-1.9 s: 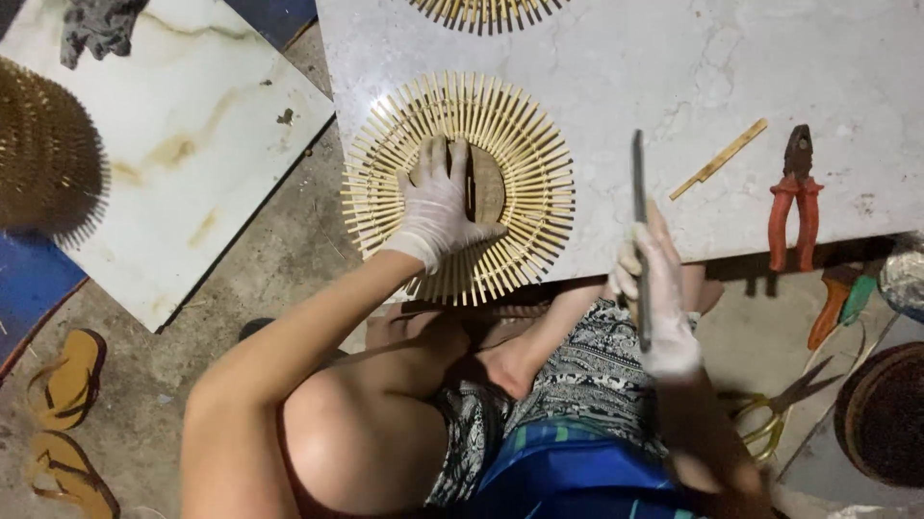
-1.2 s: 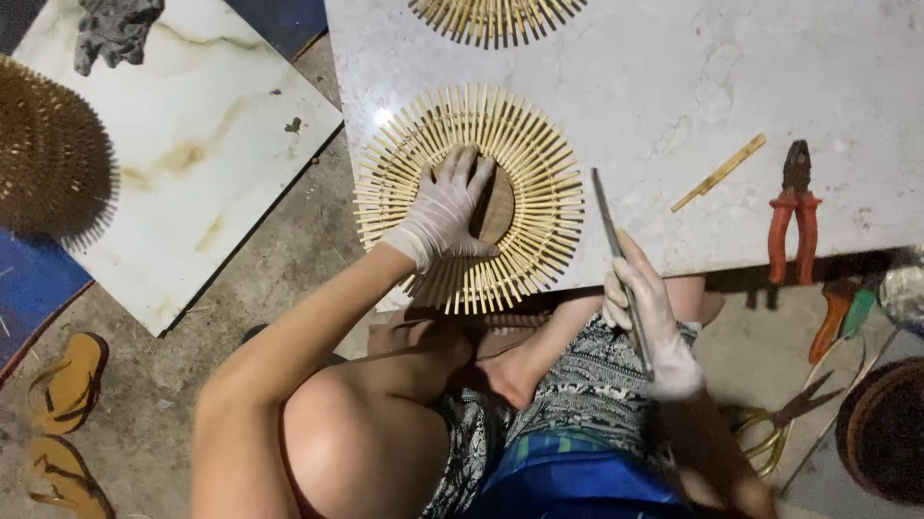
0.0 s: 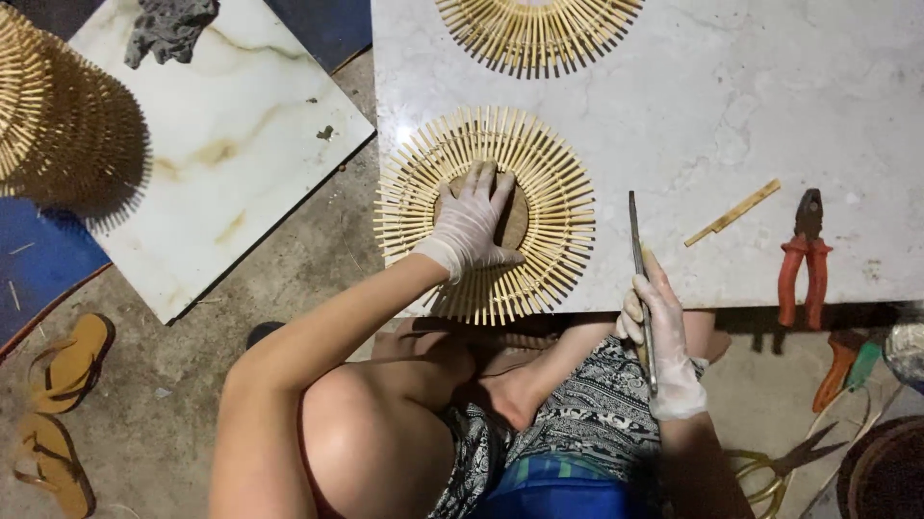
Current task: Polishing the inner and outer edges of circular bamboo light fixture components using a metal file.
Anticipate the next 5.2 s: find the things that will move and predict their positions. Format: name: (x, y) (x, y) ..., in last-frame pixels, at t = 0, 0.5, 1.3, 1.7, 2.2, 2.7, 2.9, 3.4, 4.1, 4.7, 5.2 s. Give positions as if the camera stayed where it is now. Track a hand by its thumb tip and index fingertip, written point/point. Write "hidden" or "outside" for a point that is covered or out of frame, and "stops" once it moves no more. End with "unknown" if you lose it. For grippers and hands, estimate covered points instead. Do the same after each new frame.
flat metal file: (642, 291) (641, 290) (643, 294) (633, 306) (621, 308) (624, 306) (608, 309) (616, 319) (623, 282) (617, 267) (583, 341)
right hand: (641, 280)/(641, 248) (639, 280)/(642, 247) (636, 279)/(631, 253) (630, 284)/(632, 253) (618, 285)/(619, 255) (620, 278)/(621, 251) (610, 282)/(608, 253) (614, 297)/(616, 271) (622, 264)/(614, 233) (609, 243)/(606, 216) (588, 318)/(582, 288)

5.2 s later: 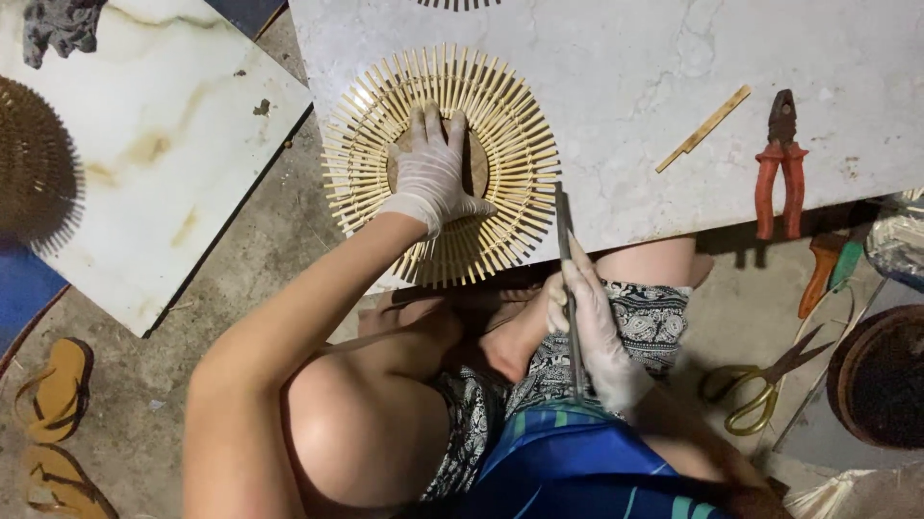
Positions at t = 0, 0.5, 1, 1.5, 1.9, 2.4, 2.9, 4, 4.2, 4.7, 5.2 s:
flat metal file: (569, 288) (550, 317) (634, 249) (594, 242) (590, 225) (602, 228) (608, 192) (592, 259) (623, 251) (598, 254) (627, 246)
wooden disc with square knob: (442, 164) (445, 161) (444, 170) (443, 170) (445, 169) (442, 171) (442, 174) (437, 167) (445, 179) stops
left hand: (490, 220)/(454, 111) (492, 212)/(454, 102) (450, 184)/(435, 135) (488, 223)/(444, 117) (483, 227)/(449, 118) (489, 223)/(457, 117) (487, 226)/(457, 119) (486, 218)/(459, 118) (496, 229)/(471, 126) (509, 223)/(461, 118) (499, 233)/(475, 119)
right hand: (571, 263)/(562, 232) (558, 287)/(543, 264) (628, 232)/(636, 193) (591, 221)/(589, 190) (577, 206)/(570, 173) (599, 204)/(594, 170) (595, 165)/(578, 141) (587, 234)/(578, 206) (624, 228)/(622, 195) (588, 230)/(575, 204) (633, 222)/(636, 192)

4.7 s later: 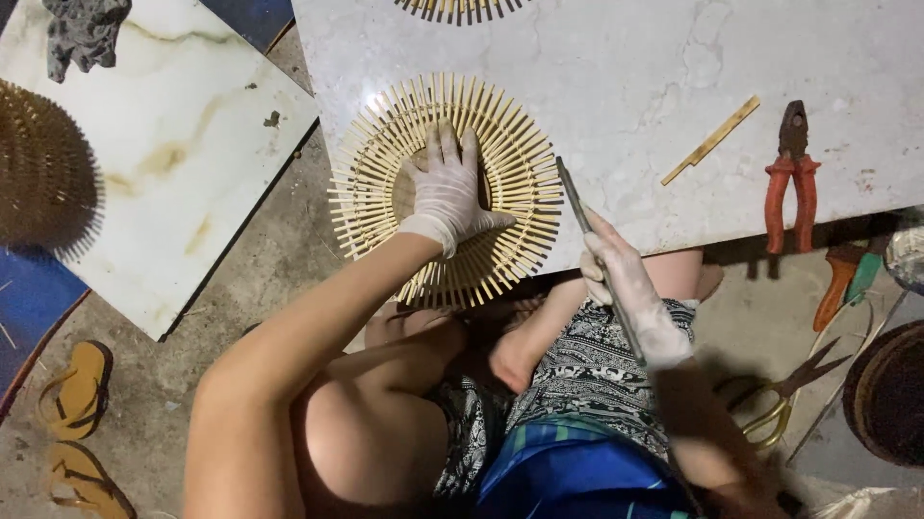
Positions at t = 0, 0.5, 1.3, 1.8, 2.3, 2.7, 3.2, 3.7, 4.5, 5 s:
flat metal file: (601, 259) (629, 252) (629, 256) (591, 249) (590, 232) (622, 224) (637, 243) (588, 270) (608, 232) (624, 238)
left hand: (512, 230)/(462, 127) (502, 239)/(477, 128) (500, 238)/(473, 128) (499, 236)/(458, 128) (494, 239)/(465, 130) (489, 231)/(447, 141) (475, 223)/(465, 157) (501, 239)/(470, 132) (496, 243)/(471, 135) (493, 253)/(483, 145)
right hand: (590, 236)/(578, 210) (634, 228)/(638, 197) (629, 230)/(620, 199) (581, 222)/(568, 194) (586, 209)/(577, 218) (615, 199)/(604, 167) (636, 215)/(631, 184) (585, 242)/(578, 217) (601, 207)/(592, 175) (616, 210)/(608, 180)

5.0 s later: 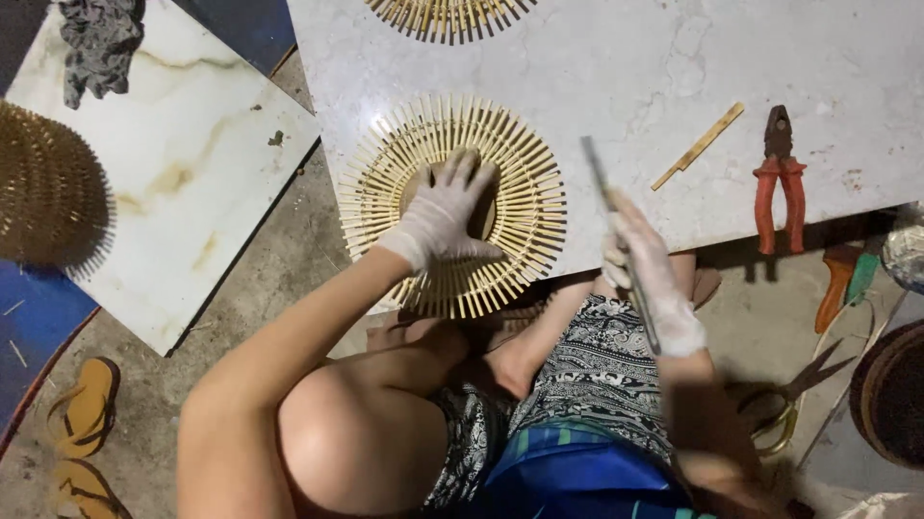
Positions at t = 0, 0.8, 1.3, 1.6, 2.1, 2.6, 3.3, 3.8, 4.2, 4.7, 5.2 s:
flat metal file: (622, 245) (608, 264) (636, 250) (604, 260) (612, 236) (597, 271) (629, 255) (602, 246) (611, 234) (655, 228) (659, 281)
spoked bamboo ring: (452, 206) (455, 198) (452, 195) (453, 196) (453, 197) (451, 200) (451, 203) (450, 203) (456, 201) (497, 190) (496, 165)
wooden disc with square knob: (449, 206) (453, 198) (451, 194) (449, 197) (449, 198) (448, 201) (447, 204) (447, 205) (449, 205) (495, 196) (495, 169)
left hand: (495, 262)/(484, 158) (482, 247)/(461, 153) (494, 241)/(469, 140) (501, 236)/(461, 135) (500, 239)/(467, 137) (508, 239)/(460, 136) (496, 256)/(475, 146) (495, 217)/(470, 144) (372, 165)/(356, 160) (404, 124)/(421, 143) (386, 114)/(413, 136)
right hand: (614, 218)/(606, 190) (607, 249)/(593, 257) (640, 221)/(636, 185) (608, 232)/(594, 252) (610, 208)/(605, 173) (582, 248)/(577, 215) (629, 229)/(620, 195) (589, 220)/(574, 188) (599, 212)/(579, 181) (663, 198)/(632, 232) (605, 252)/(581, 241)

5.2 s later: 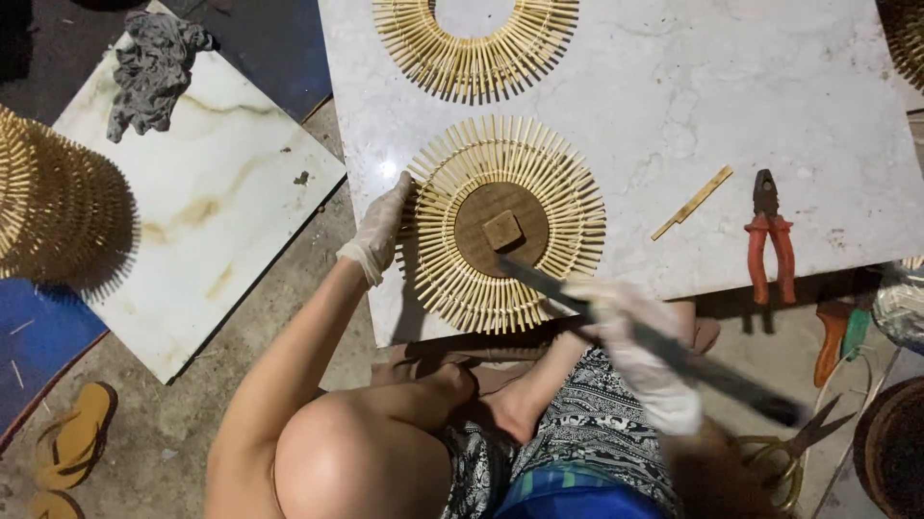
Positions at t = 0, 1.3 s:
flat metal file: (650, 340) (552, 326)
left hand: (405, 174)/(426, 194) (394, 159)/(416, 186)
right hand: (600, 311)/(579, 299) (514, 294)/(511, 276)

